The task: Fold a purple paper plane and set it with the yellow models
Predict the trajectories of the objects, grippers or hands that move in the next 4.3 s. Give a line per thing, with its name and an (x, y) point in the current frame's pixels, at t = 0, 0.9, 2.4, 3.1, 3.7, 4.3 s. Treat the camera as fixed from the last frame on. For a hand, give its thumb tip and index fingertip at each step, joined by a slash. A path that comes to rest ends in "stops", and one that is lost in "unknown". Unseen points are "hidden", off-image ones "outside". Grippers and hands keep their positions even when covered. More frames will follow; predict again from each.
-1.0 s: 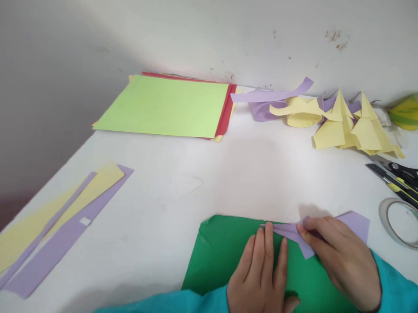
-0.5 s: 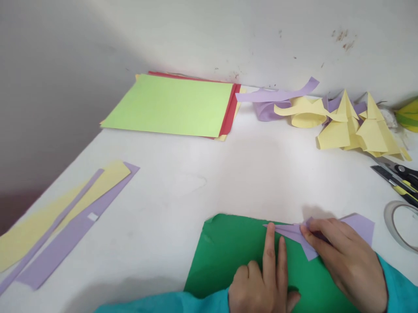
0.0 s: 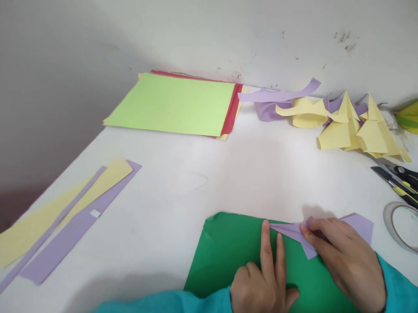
left hand: (292, 283)/(278, 236) (298, 285)/(281, 239) (295, 274)/(291, 238) (302, 276)/(277, 231) (306, 296)/(299, 252) (298, 272)/(280, 235)
right hand: (314, 241)/(299, 230) (316, 240)/(302, 236) (315, 236)/(305, 236) (314, 237)/(305, 236) (314, 238)/(303, 234) (318, 233)/(310, 234)

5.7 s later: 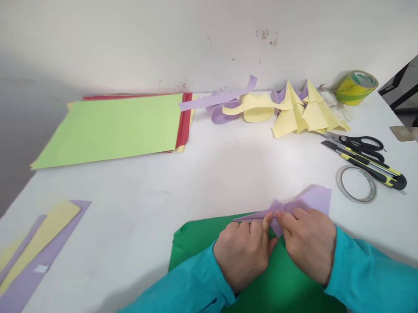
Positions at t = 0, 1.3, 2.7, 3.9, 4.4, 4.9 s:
purple paper plane: (291, 214) (290, 213) (288, 214) (276, 218) stops
left hand: (274, 236)/(271, 214) (252, 237)/(240, 217) (287, 273)/(279, 225) (279, 254)/(274, 218) stops
right hand: (285, 223)/(277, 221) (286, 219)/(287, 228) (298, 229)/(283, 212) (318, 233)/(300, 213) unknown

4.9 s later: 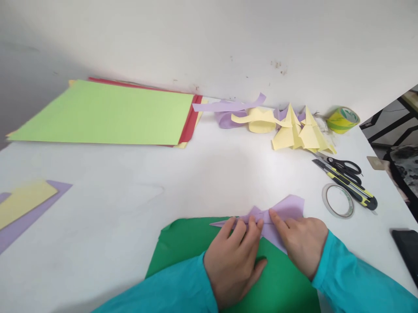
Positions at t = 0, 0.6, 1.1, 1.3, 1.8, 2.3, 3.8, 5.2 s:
purple paper plane: (269, 223) (260, 224) (270, 236) (273, 239) (273, 248) (264, 267) (228, 210) (272, 259)
left hand: (265, 259)/(264, 224) (257, 239)/(256, 227) (258, 241)/(250, 249) (257, 241)/(244, 259) (258, 232)/(257, 227) (268, 223)/(264, 231) (259, 230)/(261, 223) (273, 230)/(270, 225)
right hand: (285, 228)/(270, 211) (262, 223)/(256, 218) (267, 224)/(254, 203) (270, 226)/(256, 209) (268, 229)/(260, 223) (263, 232)/(272, 233) (267, 237)/(263, 228) (267, 228)/(272, 232)

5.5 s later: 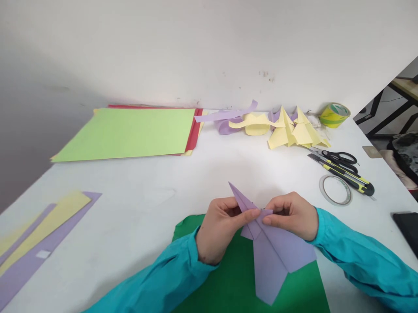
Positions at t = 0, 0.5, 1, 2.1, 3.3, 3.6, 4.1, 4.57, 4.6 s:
purple paper plane: (269, 242) (280, 243) (278, 238) (280, 233) (285, 236) stops
left hand: (263, 212)/(259, 215) (269, 237)/(273, 239) (269, 235)/(271, 228) (281, 211)/(279, 206) (284, 214)/(286, 211) (286, 213)/(284, 214) (282, 210)/(283, 207) (286, 216)/(288, 211) (286, 216)/(288, 211)
right hand: (260, 224)/(264, 223) (262, 227)/(262, 225) (256, 218)/(257, 216) (293, 209)/(287, 198) (300, 212)/(296, 211) (301, 212)/(298, 207) (300, 213)/(301, 215) (301, 216)/(296, 211) (301, 216)/(294, 210)

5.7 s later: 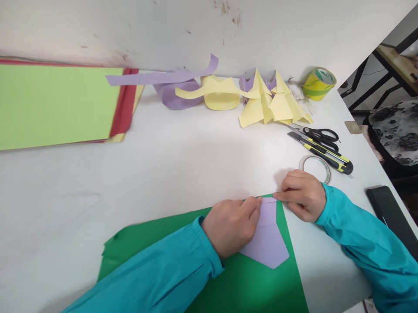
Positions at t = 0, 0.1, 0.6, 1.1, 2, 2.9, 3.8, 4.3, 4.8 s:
purple paper plane: (260, 232) (260, 232) (262, 234) (261, 233) (262, 233) (254, 236) (230, 260) outside (205, 291)
left hand: (260, 208)/(257, 208) (260, 208)/(257, 208) (258, 208)/(256, 210) (255, 208)/(255, 209) (257, 208)/(257, 206) (247, 209)/(253, 202) (197, 253)/(212, 237) (204, 269)/(226, 260) (236, 252)/(208, 260)
right hand: (285, 200)/(274, 199) (286, 200)/(271, 197) (275, 204)/(270, 204) (284, 201)/(281, 201) (281, 203)/(275, 201) (288, 205)/(281, 206) (223, 251)/(222, 236) (218, 273)/(229, 243) (224, 240)/(240, 230)

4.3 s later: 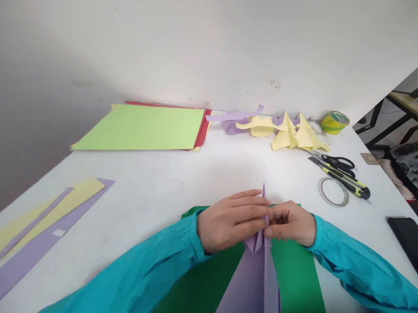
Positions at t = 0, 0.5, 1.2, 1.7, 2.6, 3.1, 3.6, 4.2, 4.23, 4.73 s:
purple paper plane: (258, 261) (255, 245) (264, 249) (264, 252) (265, 248) stops
left hand: (260, 224)/(269, 227) (275, 224)/(256, 228) (278, 228)/(262, 231) (279, 233)/(262, 238) (280, 238)/(257, 238) (281, 236)/(259, 238) stops
right hand: (263, 235)/(265, 226) (268, 214)/(275, 216) (265, 216)/(267, 216) (265, 208)/(273, 218) (280, 188)/(279, 193) (281, 189)/(278, 191) stops

